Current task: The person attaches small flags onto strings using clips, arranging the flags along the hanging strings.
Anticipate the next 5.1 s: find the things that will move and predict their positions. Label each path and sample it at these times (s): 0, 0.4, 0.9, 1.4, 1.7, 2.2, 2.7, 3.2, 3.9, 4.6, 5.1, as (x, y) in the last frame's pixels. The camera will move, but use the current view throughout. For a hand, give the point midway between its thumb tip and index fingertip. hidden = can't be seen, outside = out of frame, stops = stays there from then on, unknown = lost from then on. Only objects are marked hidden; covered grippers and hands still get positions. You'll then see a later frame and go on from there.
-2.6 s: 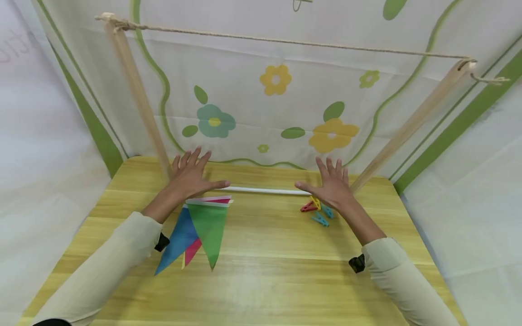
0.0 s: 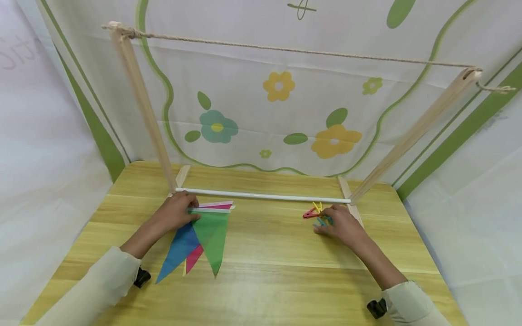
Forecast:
green triangular flag: (212, 235) (211, 235) (209, 237) (210, 233) (211, 227) (215, 212) (213, 196) (213, 184) (215, 171) (214, 159) (212, 156)
light blue clothespin: (321, 224) (320, 224) (319, 224) (318, 220) (316, 217) (317, 210) (316, 201) (316, 195) (316, 180) (309, 168) (305, 161)
left hand: (198, 215) (198, 215) (197, 215) (198, 210) (201, 202) (202, 188) (198, 175) (194, 163) (189, 153) (187, 138) (188, 133)
right hand: (318, 225) (316, 228) (315, 229) (313, 223) (314, 219) (315, 211) (314, 203) (314, 197) (312, 181) (305, 168) (299, 161)

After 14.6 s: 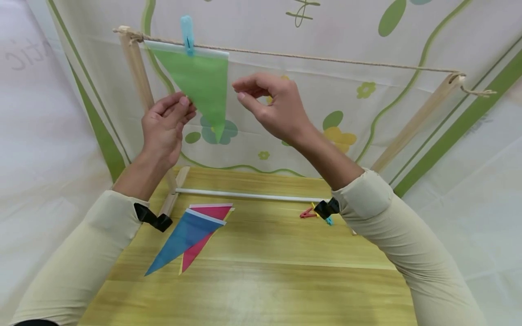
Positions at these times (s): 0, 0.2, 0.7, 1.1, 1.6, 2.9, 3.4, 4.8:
left hand: (183, 95) (183, 99) (187, 107) (191, 116) (199, 128) (205, 146) (206, 150) (204, 170)
right hand: (234, 90) (241, 98) (255, 112) (266, 122) (280, 137) (297, 161) (299, 167) (308, 199)

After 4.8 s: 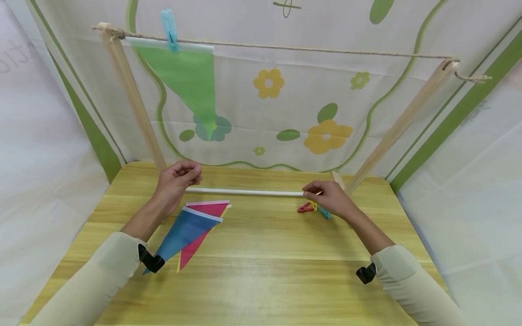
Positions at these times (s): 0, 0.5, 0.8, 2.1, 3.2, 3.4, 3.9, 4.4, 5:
blue triangular flag: (184, 232) (184, 232) (184, 232) (184, 232) (186, 234) (186, 233) (186, 230) (187, 226) (195, 215)
red clothespin: (305, 208) (305, 208) (305, 208) (305, 208) (302, 211) (302, 210) (302, 204) (303, 200) (304, 193)
left hand: (197, 167) (202, 175) (204, 181) (198, 210) (191, 213) (191, 212) (190, 210) (188, 206) (193, 196)
right hand: (304, 194) (306, 202) (306, 205) (307, 210) (306, 213) (305, 212) (304, 205) (306, 200) (308, 194)

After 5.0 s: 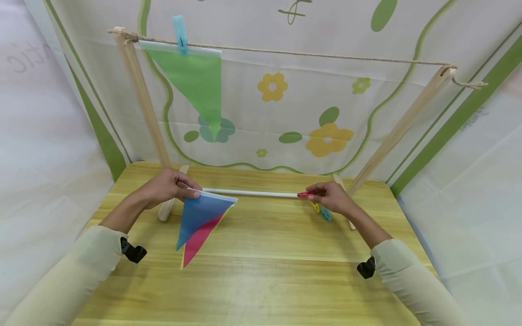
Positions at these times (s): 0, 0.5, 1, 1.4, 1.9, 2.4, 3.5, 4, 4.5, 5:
blue triangular flag: (200, 212) (208, 205) (215, 199) (219, 194) (214, 181) (220, 178) (245, 148) (247, 135) (248, 122) (250, 108)
red clothespin: (306, 194) (305, 187) (305, 182) (304, 178) (299, 179) (268, 201) (293, 148) (303, 129) (311, 112) (317, 97)
left hand: (197, 195) (202, 186) (210, 181) (212, 175) (206, 162) (209, 159) (231, 128) (232, 114) (232, 99) (233, 84)
right hand: (309, 195) (307, 189) (309, 183) (307, 178) (301, 179) (268, 201) (295, 151) (306, 126) (315, 106) (319, 91)

